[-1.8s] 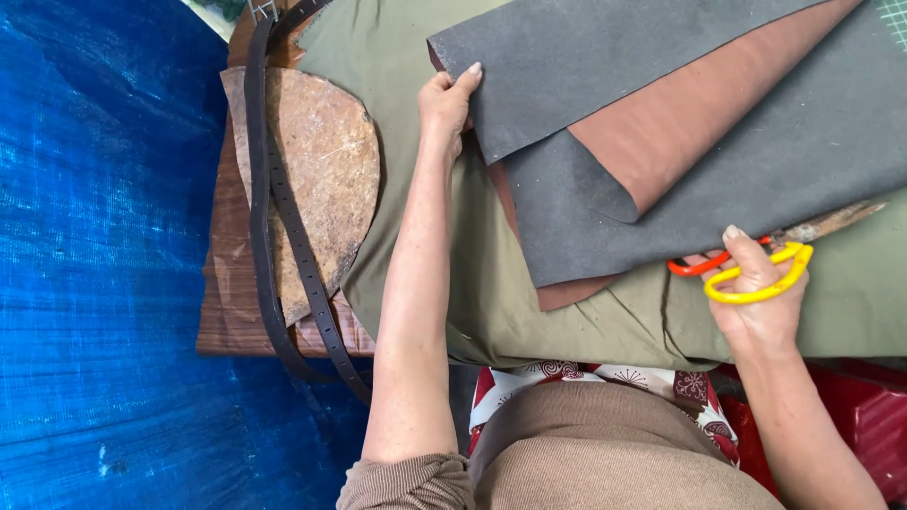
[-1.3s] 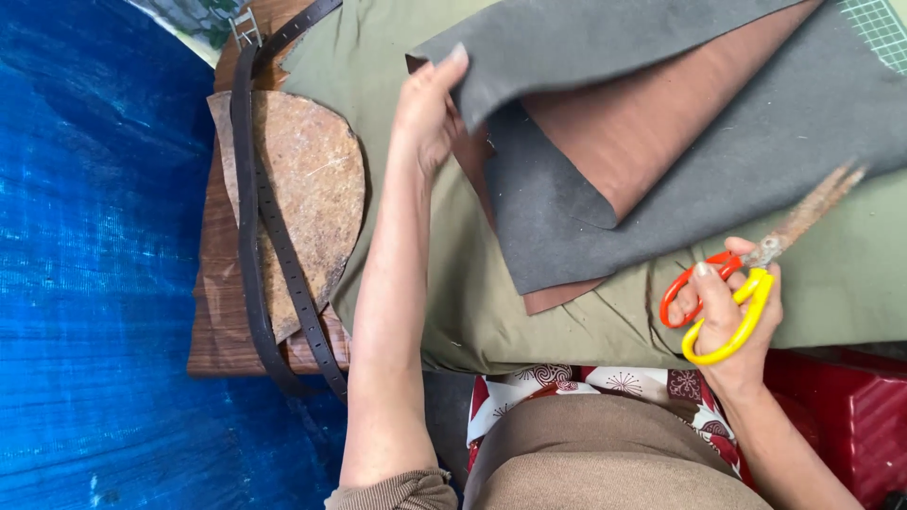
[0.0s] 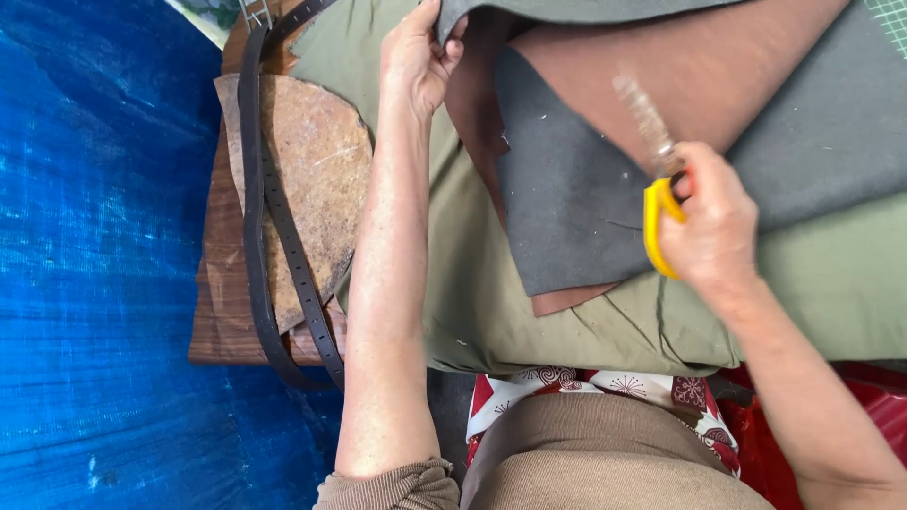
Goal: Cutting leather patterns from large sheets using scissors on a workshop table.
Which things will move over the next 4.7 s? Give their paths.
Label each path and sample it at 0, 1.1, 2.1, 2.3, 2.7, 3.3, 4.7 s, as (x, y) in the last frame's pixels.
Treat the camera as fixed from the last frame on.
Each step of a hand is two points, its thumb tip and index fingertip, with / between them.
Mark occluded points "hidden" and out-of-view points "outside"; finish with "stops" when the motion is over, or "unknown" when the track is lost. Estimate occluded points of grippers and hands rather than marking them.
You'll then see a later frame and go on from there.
scissors with red and yellow handles: (662, 177) (754, 28) outside outside outside outside outside
large gray and brown leather sheet: (680, 127) (671, 140) (724, 82) (681, 70) (670, 86) (675, 102) (672, 51)
left hand: outside/(443, 4) (681, 50)/outside outside outside outside outside outside
right hand: (672, 198)/(673, 158) (764, 42)/outside (741, 4)/outside outside outside outside outside

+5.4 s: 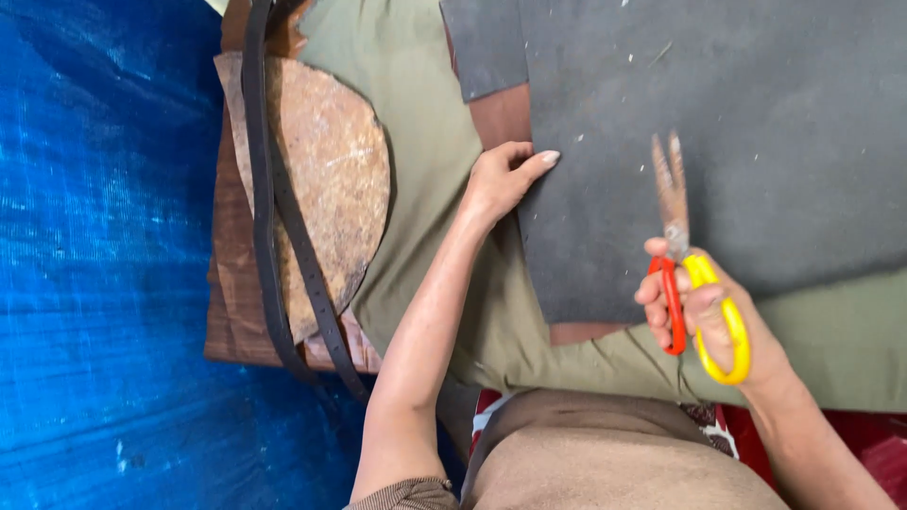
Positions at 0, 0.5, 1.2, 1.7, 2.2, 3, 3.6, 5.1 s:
scissors with red and yellow handles: (682, 258) (623, 348) (633, 411) (634, 431) (610, 418) (596, 387) stops
large gray and brown leather sheet: (716, 120) (718, 148) (698, 212) (710, 225) (706, 216) (697, 221) (700, 222) (690, 236)
left hand: (550, 155)/(542, 170) (539, 175)/(536, 157) (575, 303)/(560, 296) (579, 311)/(560, 301) (578, 308)/(564, 298) (574, 313)/(562, 299) (577, 322)/(564, 306) (571, 321)/(561, 306)
right hand: (712, 292)/(652, 250) (639, 366)/(598, 364) (650, 454)/(610, 392) (645, 463)/(608, 417) (612, 436)/(584, 426) (593, 409)/(579, 377) (595, 421)/(584, 381) (584, 411)/(582, 377)

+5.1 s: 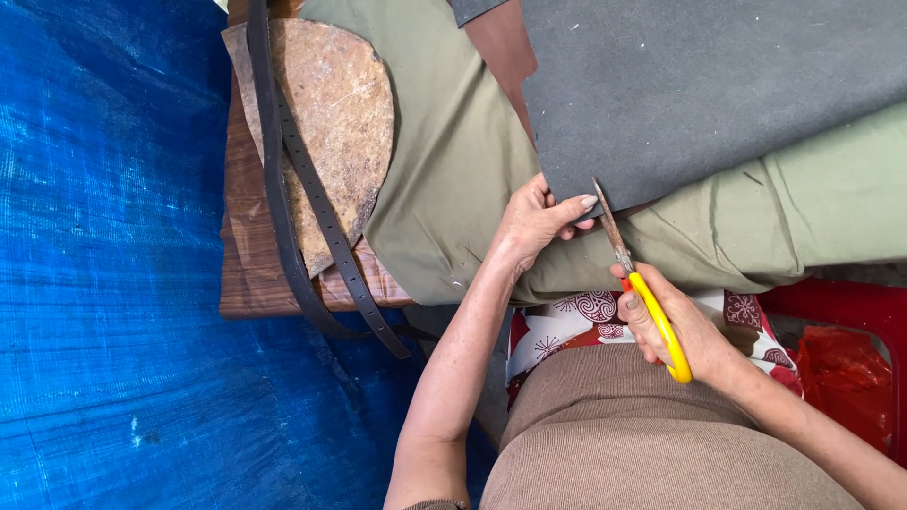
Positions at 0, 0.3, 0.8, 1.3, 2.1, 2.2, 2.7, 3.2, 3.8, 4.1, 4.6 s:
scissors with red and yellow handles: (631, 272) (630, 271) (629, 273) (628, 269) (629, 269) (628, 268) (627, 270) (623, 261) (624, 262) (623, 261) (622, 253)
left hand: (592, 200)/(579, 191) (593, 200)/(579, 191) (594, 200)/(579, 189) (592, 200)/(579, 189) (592, 199)/(579, 189) (592, 199)/(579, 190) (591, 196)/(580, 190) (584, 189)/(582, 191) (585, 181)/(583, 190) stops
right hand: (619, 288)/(612, 272) (621, 285)/(612, 274) (619, 292)/(612, 274) (617, 283)/(609, 275) (613, 282)/(607, 282) (613, 283)/(607, 283) (612, 280)/(606, 287) (611, 264)/(604, 277) (606, 272)/(606, 277) (610, 264)/(607, 278) (608, 255)/(611, 274)

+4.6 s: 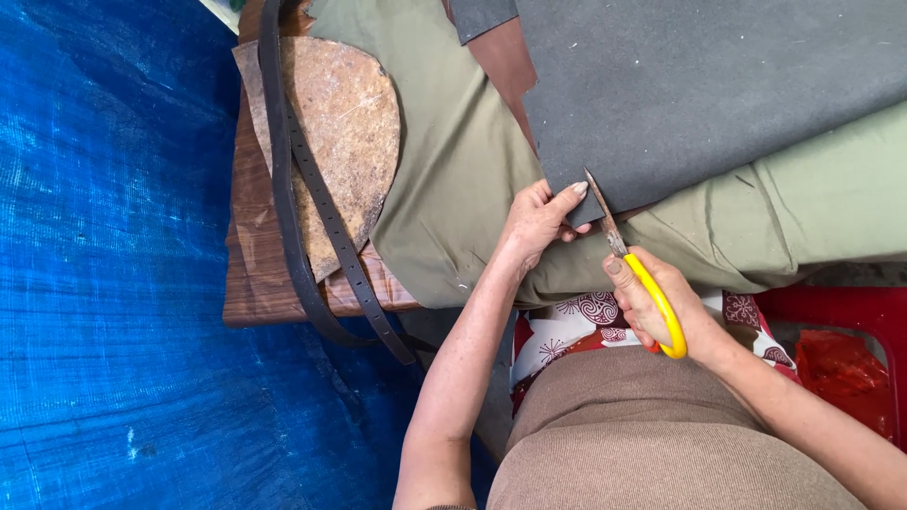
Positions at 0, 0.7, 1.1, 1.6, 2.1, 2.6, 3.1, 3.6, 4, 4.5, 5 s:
scissors with red and yellow handles: (624, 254) (620, 246) (620, 245) (618, 237) (617, 231) (616, 232) (617, 219) (615, 222) (616, 218) (616, 223) (612, 213)
large gray and brown leather sheet: (701, 71) (703, 73) (706, 70) (700, 73) (700, 75) (693, 75) (691, 58) (695, 54) (692, 56) (686, 59) (684, 63)
left hand: (584, 186)/(584, 195) (585, 186)/(585, 196) (573, 164)/(573, 175) (575, 166)/(573, 179) (578, 169)/(575, 182) (575, 169)/(572, 182) (569, 159)/(565, 175) (572, 159)/(568, 175) (571, 162)/(566, 176) (570, 148)/(564, 164) (571, 151)/(565, 166)
right hand: (610, 255)/(613, 275) (603, 245)/(608, 267) (603, 247)/(607, 267) (600, 236)/(605, 262) (604, 227)/(598, 256) (595, 230)/(601, 260) (601, 216)/(598, 251) (603, 220)/(597, 250) (598, 219)/(595, 246) (599, 223)/(595, 237) (593, 214)/(590, 242)

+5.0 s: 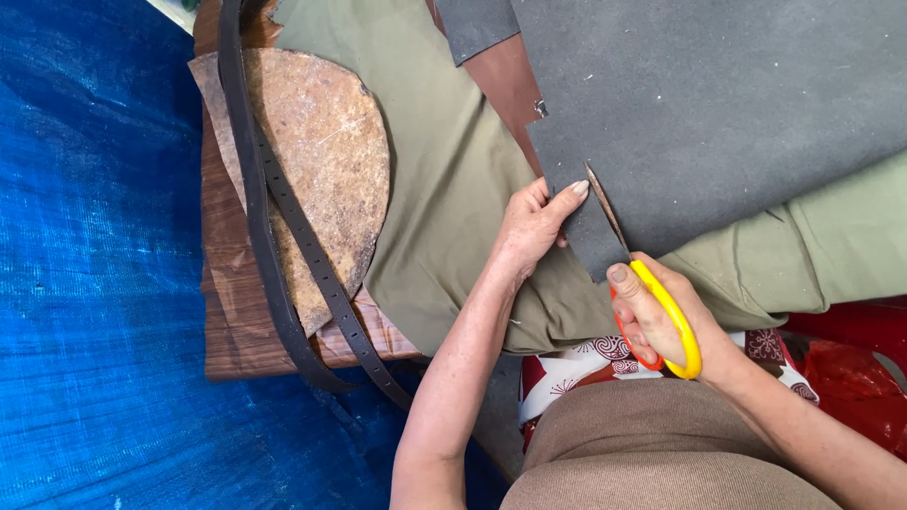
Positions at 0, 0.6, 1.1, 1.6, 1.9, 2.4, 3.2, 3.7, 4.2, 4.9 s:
scissors with red and yellow handles: (632, 262) (629, 254) (630, 258) (623, 252) (624, 239) (624, 246) (621, 236) (618, 227) stops
large gray and brown leather sheet: (711, 93) (711, 89) (720, 77) (714, 73) stops
left hand: (582, 187)/(575, 202) (582, 189)/(575, 204) (577, 175)/(573, 193) (576, 182)/(573, 197) (577, 180)/(574, 195) (570, 170)/(568, 184) (567, 173)/(566, 182) (571, 173)/(569, 184) (550, 150)/(547, 167) (567, 150)/(566, 156)
right hand: (612, 266)/(606, 290) (611, 253)/(605, 283) (614, 261)/(607, 285) (604, 262)/(598, 277) (608, 245)/(597, 266) (607, 254)/(599, 272) (604, 242)/(598, 262) (605, 227)/(596, 249) (606, 231)/(598, 255) (603, 223)/(593, 248)

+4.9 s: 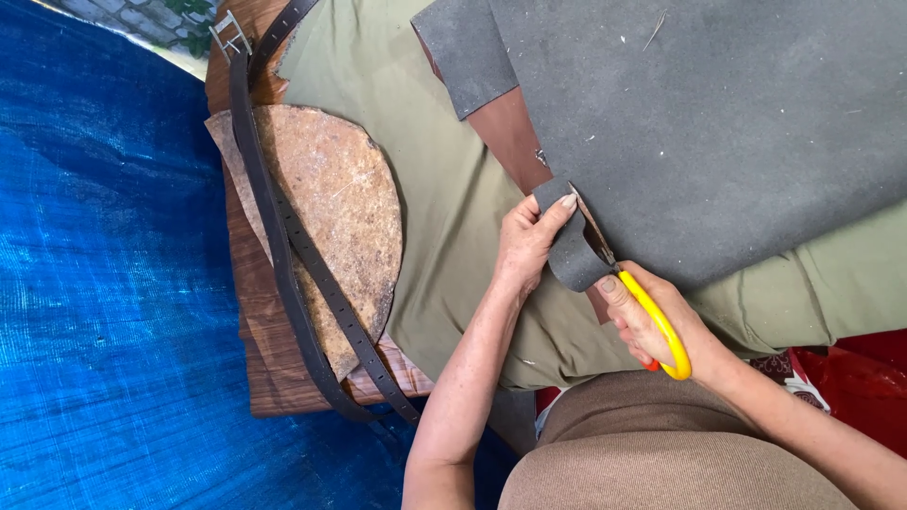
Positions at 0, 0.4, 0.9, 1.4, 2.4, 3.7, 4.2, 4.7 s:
left hand: (568, 199)/(568, 203) (568, 200)/(568, 203) (571, 198)/(568, 203) (551, 175)/(552, 178) stops
right hand: (605, 276)/(598, 293) (602, 275)/(593, 287) (601, 277)/(599, 293) (601, 276)/(596, 293) (598, 274)/(593, 282) stops

